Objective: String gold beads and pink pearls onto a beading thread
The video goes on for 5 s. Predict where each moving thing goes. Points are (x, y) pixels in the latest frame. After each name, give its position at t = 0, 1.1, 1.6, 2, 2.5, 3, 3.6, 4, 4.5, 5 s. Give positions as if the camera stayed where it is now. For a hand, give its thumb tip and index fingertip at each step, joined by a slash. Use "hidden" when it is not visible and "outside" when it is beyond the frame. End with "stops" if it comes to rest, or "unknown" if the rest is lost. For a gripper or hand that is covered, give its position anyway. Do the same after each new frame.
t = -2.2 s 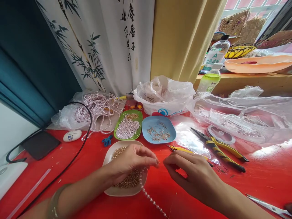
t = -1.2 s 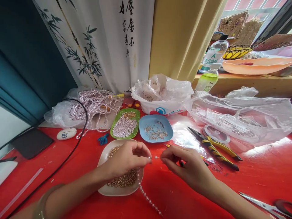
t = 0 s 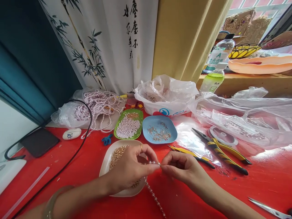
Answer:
left hand: (160, 165)/(156, 163) (161, 164)/(161, 162) (160, 164)/(160, 163) (159, 160)/(156, 159) (159, 160)/(159, 158) (154, 158)/(155, 158) (154, 160)/(156, 160) (154, 158)/(155, 158) (153, 159)/(155, 160) (154, 160)/(157, 161)
right hand: (161, 166)/(163, 171) (162, 166)/(166, 172) (163, 164)/(164, 167) (166, 164)/(161, 156) (168, 167)/(161, 155) (168, 165)/(161, 156) (167, 164)/(160, 159) (167, 166)/(159, 159) (166, 164)/(160, 166) (165, 164)/(159, 168)

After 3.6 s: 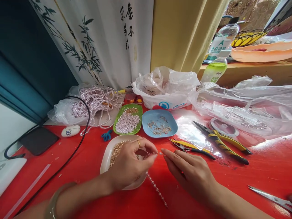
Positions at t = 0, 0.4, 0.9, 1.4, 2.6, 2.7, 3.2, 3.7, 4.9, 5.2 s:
pink pearl and gold bead strand: (148, 175) (147, 174) (147, 175) (146, 176) (145, 174) (146, 174) (143, 172) (144, 174) (137, 182) (139, 187)
left hand: (155, 153)/(156, 154) (154, 152)/(155, 152) (154, 153)/(156, 153) (155, 154)/(157, 154) (158, 153)/(155, 151) (157, 153)/(156, 151) (155, 150)/(156, 153) (152, 152)/(155, 154) (149, 153)/(154, 158) (147, 153)/(151, 160)
right hand: (168, 157)/(161, 153) (168, 159)/(160, 153) (167, 157)/(161, 159) (165, 157)/(160, 161) (162, 154)/(162, 165) (162, 154)/(161, 165) (162, 155)/(160, 162) (164, 154)/(161, 162) (165, 149)/(162, 160) (168, 152)/(162, 157)

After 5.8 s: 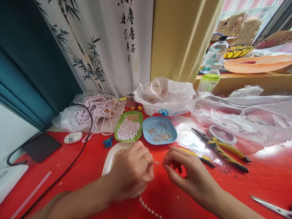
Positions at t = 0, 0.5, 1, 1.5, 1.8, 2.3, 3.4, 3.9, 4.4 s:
pink pearl and gold bead strand: (140, 196) (141, 194) (140, 194) (158, 181) (158, 183) (162, 185) (166, 189) (168, 192) (159, 193)
left hand: (148, 160)/(150, 167) (147, 160)/(150, 167) (148, 160)/(151, 166) (146, 160)/(150, 163) (148, 162)/(152, 165) (158, 169)/(157, 162) (164, 158)/(166, 160) (167, 167)/(169, 168) (167, 164)/(167, 163)
right hand: (169, 165)/(167, 171) (162, 161)/(162, 165) (164, 159)/(162, 162) (172, 156)/(175, 160) (170, 153)/(173, 157) (172, 153)/(174, 157) (173, 155)/(173, 160) (173, 158)/(173, 164) (169, 153)/(168, 156)

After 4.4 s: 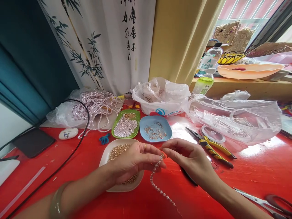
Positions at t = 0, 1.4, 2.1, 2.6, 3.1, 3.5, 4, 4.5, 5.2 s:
pink pearl and gold bead strand: (154, 184) (152, 184) (148, 188) (149, 179) (148, 186) (145, 186) stops
left hand: (162, 158)/(162, 157) (163, 157)/(165, 159) (164, 164)/(166, 163) (159, 153)/(157, 149) (161, 157)/(161, 156) (159, 156)/(159, 158) (157, 155)/(159, 161) (158, 159)/(159, 161) (159, 154)/(162, 164)
right hand: (165, 148)/(163, 151) (170, 146)/(171, 155) (171, 147)/(170, 155) (164, 152)/(161, 156) (167, 150)/(164, 154) (164, 153)/(160, 159) (165, 158)/(160, 160) (168, 152)/(164, 154) (169, 154)/(162, 159)

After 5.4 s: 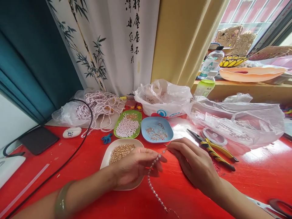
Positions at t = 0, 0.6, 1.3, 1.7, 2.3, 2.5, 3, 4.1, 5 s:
pink pearl and gold bead strand: (150, 184) (148, 184) (147, 185) (147, 184) (146, 185) (148, 185) (156, 185) (149, 178) (149, 180)
left hand: (160, 154)/(165, 162) (164, 162)/(160, 157) (162, 158)/(161, 160) (159, 158)/(159, 157) (156, 161)/(159, 158) (159, 162)/(162, 161) (163, 161)/(164, 162) (158, 149)/(157, 148) (161, 153)/(160, 151)
right hand: (174, 148)/(167, 152) (167, 147)/(162, 147) (166, 153)/(158, 157) (167, 154)/(157, 155) (168, 154)/(158, 158) (168, 153)/(159, 155) (170, 152)/(162, 153) (156, 158)/(160, 167) (157, 157)/(160, 171)

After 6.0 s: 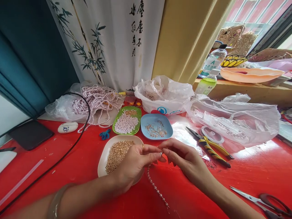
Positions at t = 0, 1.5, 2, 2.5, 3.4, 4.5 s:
pink pearl and gold bead strand: (151, 180) (148, 189) (152, 189) (154, 176) (149, 182) (149, 181)
left hand: (164, 153)/(165, 153) (159, 160)/(158, 160) (163, 160)/(165, 162) (159, 150)/(156, 148) (158, 153)/(158, 153) (158, 157)/(159, 158)
right hand: (165, 148)/(161, 150) (168, 156)/(163, 163) (171, 150)/(165, 152) (157, 157)/(158, 159) (158, 164)/(152, 172) (161, 173)/(153, 178)

